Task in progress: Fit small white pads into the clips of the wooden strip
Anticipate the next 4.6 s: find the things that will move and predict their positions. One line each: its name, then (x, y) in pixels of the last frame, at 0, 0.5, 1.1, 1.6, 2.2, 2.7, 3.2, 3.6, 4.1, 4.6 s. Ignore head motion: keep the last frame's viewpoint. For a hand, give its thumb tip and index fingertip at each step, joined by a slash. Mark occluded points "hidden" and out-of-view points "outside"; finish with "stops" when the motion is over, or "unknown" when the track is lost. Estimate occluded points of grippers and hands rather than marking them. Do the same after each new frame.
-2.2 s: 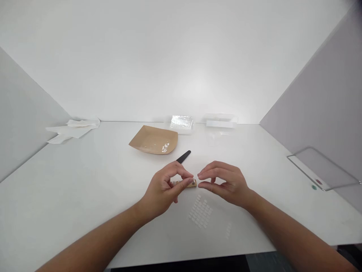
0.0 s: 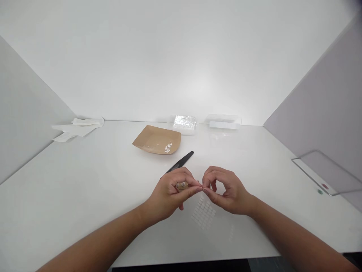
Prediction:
small white pad: (203, 187) (204, 182) (199, 181) stops
left hand: (201, 188)/(201, 191) (198, 194)/(198, 182) (191, 187)/(190, 185) (193, 188)/(190, 188) stops
right hand: (205, 191)/(206, 193) (209, 184)/(209, 186) (205, 181)/(204, 183) (204, 182)/(204, 183) (204, 182)/(203, 184) (204, 182)/(203, 184) (203, 182)/(203, 184) (204, 182)/(202, 183) stops

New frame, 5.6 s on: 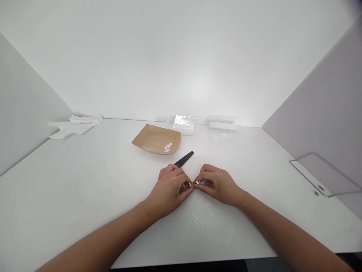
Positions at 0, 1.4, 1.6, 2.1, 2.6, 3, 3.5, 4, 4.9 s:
small white pad: (197, 182) (199, 184) (199, 185) (199, 189) (199, 187) (199, 185) (200, 184) (201, 182) (199, 185)
left hand: (192, 188)/(190, 189) (197, 188)/(199, 187) (197, 187)/(199, 188) (196, 188)/(198, 193) (194, 186)/(196, 190) (196, 185)/(197, 188) (198, 186)/(200, 187) (197, 186)/(202, 185) (195, 188)/(202, 188)
right hand: (197, 186)/(197, 185) (201, 187)/(201, 187) (200, 190)/(202, 189) (198, 195)/(203, 194) (200, 193)/(200, 190) (202, 189)/(203, 195) (203, 189)/(205, 198) (203, 185)/(204, 197) (200, 186)/(207, 201)

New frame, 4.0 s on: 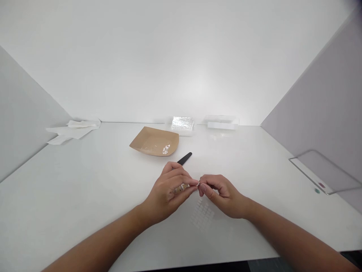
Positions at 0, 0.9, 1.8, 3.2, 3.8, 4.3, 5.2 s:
left hand: (195, 188)/(200, 186) (193, 189)/(199, 190) (194, 192)/(197, 195) (197, 193)/(199, 191) (195, 191)/(205, 188) (192, 190)/(202, 188) (191, 191)/(200, 190)
right hand: (201, 186)/(202, 198) (198, 188)/(206, 202) (202, 192)/(197, 190) (201, 195)/(199, 197) (206, 189)/(206, 198) (203, 189)/(209, 199) (202, 190)/(207, 199)

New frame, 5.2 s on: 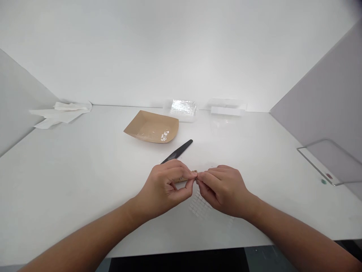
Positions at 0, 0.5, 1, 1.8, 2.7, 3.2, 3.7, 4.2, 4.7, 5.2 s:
small white pad: hidden hidden hidden (194, 182) (197, 177) (198, 176) (197, 179) (199, 180) (198, 176) (198, 172)
left hand: (190, 181)/(200, 180) (191, 181)/(197, 180) (189, 185)/(193, 186) (188, 188)/(194, 185) (195, 179)/(199, 179) (196, 177)/(198, 180) (196, 179)/(198, 182) (197, 180)/(199, 182) (192, 181)/(200, 182) (183, 165)/(186, 166)
right hand: (202, 180)/(208, 189) (202, 179)/(204, 187) (200, 182)/(208, 192) (201, 182)/(203, 192) (201, 178)/(196, 179) (201, 176)/(195, 172) (201, 180)/(197, 179) (201, 180)/(198, 180) (203, 178)/(198, 180) (202, 174)/(197, 174)

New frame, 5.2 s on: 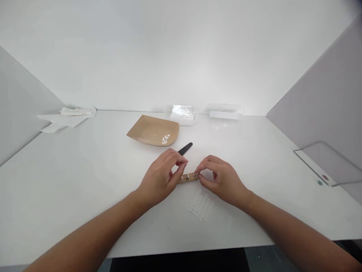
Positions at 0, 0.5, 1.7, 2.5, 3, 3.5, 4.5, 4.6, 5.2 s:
clear plastic hinged box: (225, 117) (225, 117) (225, 117) (225, 117) (225, 117) (225, 117) (225, 117) (225, 121) (222, 126)
left hand: (184, 166)/(186, 167) (175, 156)/(176, 158) (185, 184)/(186, 174) (185, 182)/(187, 174) (186, 182)/(186, 174) (187, 183)/(187, 174) (186, 180)/(186, 176) (186, 181)/(185, 176) (171, 166)/(187, 161)
right hand: (202, 175)/(197, 176) (202, 176)/(198, 176) (199, 176)/(195, 178) (197, 176)/(196, 178) (198, 177)/(196, 178) (199, 177)/(200, 179) (225, 142)/(224, 131) (225, 144)/(223, 135) (218, 150)/(213, 146)

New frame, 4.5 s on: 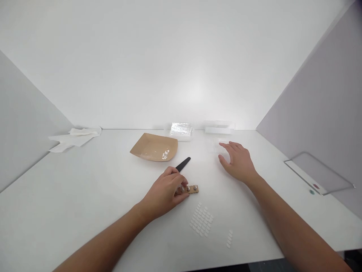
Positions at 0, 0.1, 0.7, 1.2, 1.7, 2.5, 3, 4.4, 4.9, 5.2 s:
clear plastic hinged box: (219, 138) (218, 138) (216, 143) (213, 145) stops
black nail file: (177, 169) (177, 169) (177, 169) (177, 169) (177, 169) (177, 169) (177, 169) (179, 175) (181, 179) (181, 168)
left hand: (186, 194)/(186, 190) (187, 195)/(186, 190) (172, 181)/(187, 175) (169, 183)/(181, 190) (170, 187)/(181, 196) (171, 186)/(181, 195) (172, 186)/(182, 194) (175, 181)/(173, 180) (174, 183)/(172, 183) (178, 171)/(182, 173)
right hand: (222, 156)/(220, 146) (222, 157)/(219, 149) (216, 164)/(210, 160) (231, 149)/(227, 142) (234, 153)/(226, 150) (238, 178)/(241, 173) (239, 179)/(240, 179) (195, 180)/(193, 182) (197, 183)/(197, 186) (203, 168)/(205, 173)

